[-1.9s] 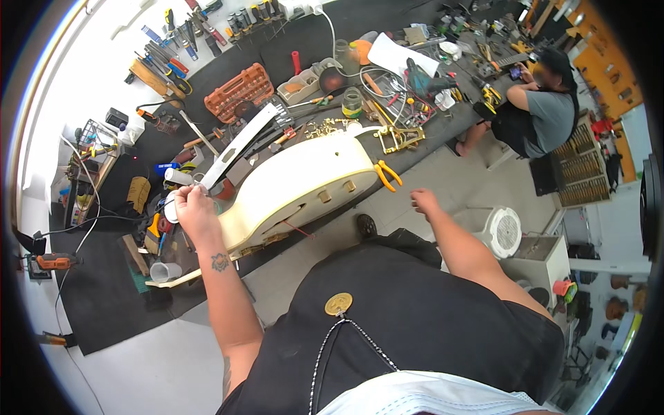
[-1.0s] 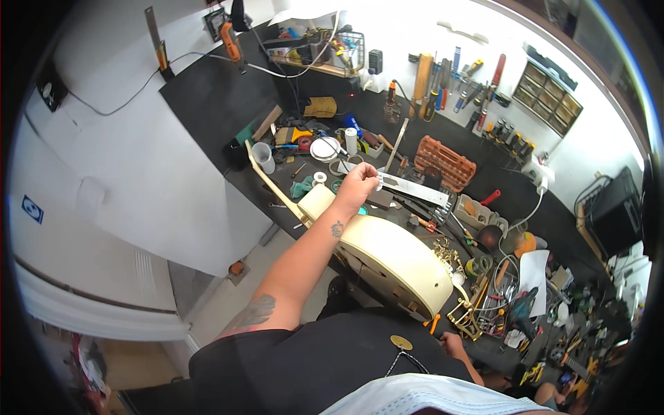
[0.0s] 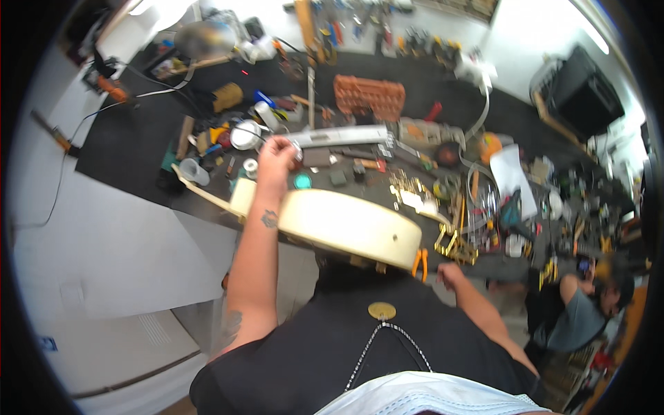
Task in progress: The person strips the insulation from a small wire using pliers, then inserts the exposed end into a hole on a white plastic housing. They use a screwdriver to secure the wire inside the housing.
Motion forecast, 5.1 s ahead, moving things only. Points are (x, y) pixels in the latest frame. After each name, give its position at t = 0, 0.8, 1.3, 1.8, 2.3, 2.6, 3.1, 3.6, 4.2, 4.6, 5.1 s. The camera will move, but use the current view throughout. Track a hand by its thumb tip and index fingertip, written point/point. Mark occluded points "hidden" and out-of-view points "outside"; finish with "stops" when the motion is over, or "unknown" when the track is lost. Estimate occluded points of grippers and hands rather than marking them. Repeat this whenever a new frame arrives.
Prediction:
small silvery-white piece of tape: (297, 151) (286, 157) (288, 155) (278, 154) (292, 153) (297, 150) (296, 150) (211, 81) (262, 148) stops
left hand: (294, 147)/(289, 142) (281, 153)/(276, 148) (284, 151)/(279, 145) (274, 148)/(270, 144) (289, 149)/(284, 143) (295, 147)/(292, 142) (295, 149)/(291, 144) (206, 76)/(181, 61) (265, 151)/(261, 142) (255, 142)/(254, 135) (255, 143)/(255, 135)

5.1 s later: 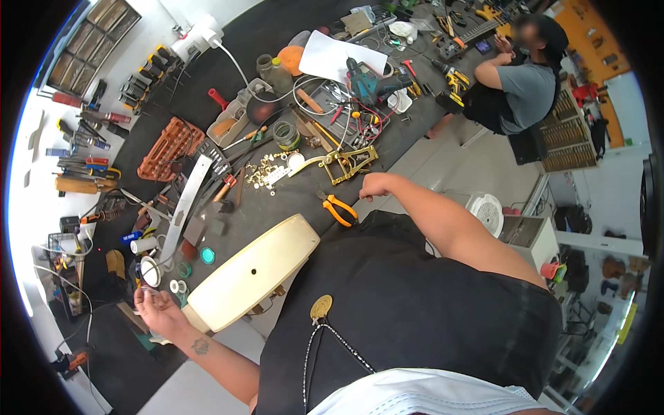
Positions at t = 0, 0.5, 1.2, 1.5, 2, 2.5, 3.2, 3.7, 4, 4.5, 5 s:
small silvery-white piece of tape: (148, 292) (161, 304) (159, 318) (165, 324) (162, 331) (160, 330) (162, 321) (166, 319) (164, 312) (154, 299) (171, 303)
white paper sheet: (339, 58) (330, 62) (345, 8) (356, 8) (364, 20) stops
teal cordless drill: (366, 84) (366, 84) (366, 84) (366, 84) (365, 88) (375, 56) (384, 69) stops
left hand: (146, 293)/(140, 288) (164, 305)/(151, 300) (161, 319)/(149, 316) (163, 324)/(151, 321) (160, 331)/(150, 330) (160, 329)/(149, 328) (161, 322)/(149, 322) (164, 320)/(154, 321) (162, 315)/(153, 315) (151, 303)/(142, 300) (170, 311)/(163, 310)
right hand: (361, 197)/(370, 200) (366, 58)/(376, 55) (380, 22)/(382, 19) (380, 29)/(387, 17) (383, 97)/(368, 80) (394, 65)/(380, 48) (400, 77)/(387, 61) (406, 106)/(401, 102) (417, 138)/(411, 133) (401, 150)/(405, 130) (400, 148)/(408, 136)

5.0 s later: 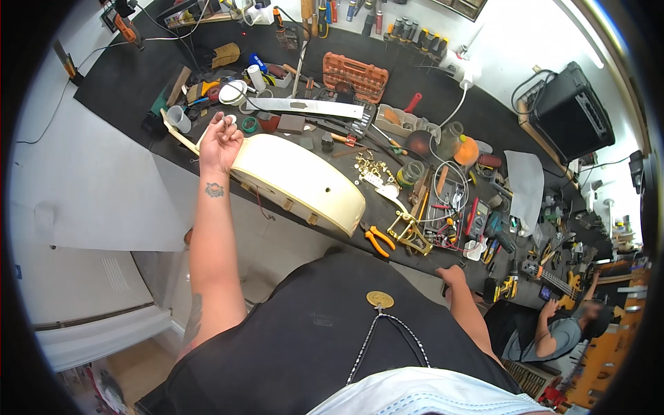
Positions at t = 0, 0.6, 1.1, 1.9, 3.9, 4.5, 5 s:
small silvery-white piece of tape: (230, 120) (227, 119) (272, 110) (277, 120) (482, 204) (476, 223) (502, 233)
yellow and black scissors: hidden hidden hidden hidden (532, 255) (494, 287) (501, 253)
left hand: (222, 121)/(221, 113) (222, 122)/(220, 114) (267, 109)/(269, 96) (271, 119)/(273, 105) (479, 208)/(482, 195) (477, 220)/(476, 212) (502, 226)/(498, 222)
right hand: (436, 271)/(448, 274) (435, 270)/(449, 270) (428, 267)/(445, 264) (430, 270)/(450, 265) (538, 259)/(538, 257) (500, 300)/(499, 294) (502, 281)/(488, 267)

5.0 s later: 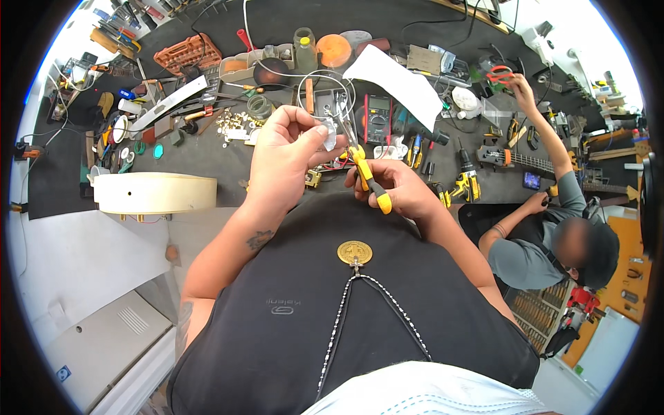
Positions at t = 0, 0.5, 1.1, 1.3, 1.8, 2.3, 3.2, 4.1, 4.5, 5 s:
small silvery-white piece of tape: (329, 135) (320, 147) (315, 152) (315, 152) (317, 155) (309, 148) (334, 162) (308, 142) stops
yellow and black scissors: (360, 161) (345, 171) (342, 174) (342, 174) (343, 175) (357, 163) (349, 119) (335, 172) stops
left hand: (321, 125)/(313, 123) (311, 138)/(298, 137) (309, 143)/(296, 144) (310, 144)/(296, 144) (310, 148)/(295, 146) (302, 141)/(292, 136) (324, 159)/(313, 145) (296, 142)/(283, 145) stops
right hand: (367, 204)/(354, 185) (355, 214)/(347, 199) (351, 217)/(346, 205) (352, 217)/(346, 205) (348, 216)/(345, 205) (360, 196)/(351, 185) (352, 158)/(354, 125) (334, 211)/(337, 200) (333, 210)/(339, 203) (335, 204)/(340, 199)

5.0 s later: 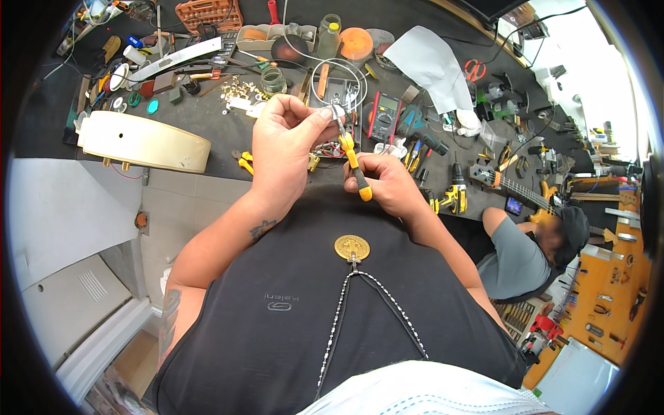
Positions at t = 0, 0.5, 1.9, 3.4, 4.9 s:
small silvery-white piece of tape: (336, 112) (310, 112) hidden (328, 120) (331, 114)
yellow and black scissors: (349, 149) (381, 170) (382, 185) (348, 153) (347, 149)
left hand: (324, 109)/(310, 110) (299, 110)/(292, 105) (221, 181)/(220, 175) (322, 114)/(326, 117) (326, 109)/(329, 113)
right hand: (344, 185)/(348, 182) (378, 188)/(390, 192) (391, 198)/(398, 175) (348, 187)/(348, 179) (344, 183)/(349, 176)

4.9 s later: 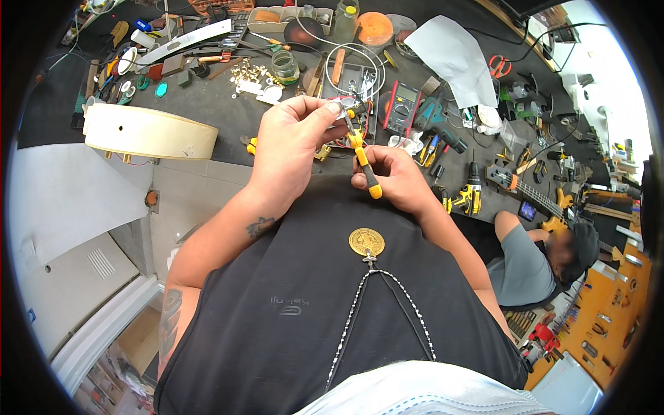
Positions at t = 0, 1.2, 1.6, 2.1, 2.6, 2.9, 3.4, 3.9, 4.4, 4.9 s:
small silvery-white piece of tape: (340, 109) (341, 106) (364, 129) (354, 122) (353, 105) (350, 106) (350, 105) (340, 105) (329, 133) (342, 139)
yellow and black scissors: (358, 145) (399, 127) (410, 114) (394, 126) (366, 147) (364, 145) (363, 143) (396, 136) (404, 187) (408, 178)
left hand: (335, 103)/(338, 107) (329, 102)/(336, 102) (357, 130)/(359, 129) (343, 118)/(348, 122) (342, 103)/(343, 107) (340, 103)/(343, 107) (340, 103)/(343, 105) (335, 102)/(338, 106) (324, 131)/(327, 134) (336, 137)/(340, 139)
right hand: (352, 182)/(358, 173) (380, 151)/(376, 145) (371, 132)/(397, 110) (371, 152)/(374, 135) (355, 180)/(355, 174) (351, 182)/(353, 176) (351, 180)/(354, 176) (382, 157)/(379, 166) (408, 201)/(418, 190) (409, 177)/(419, 168)

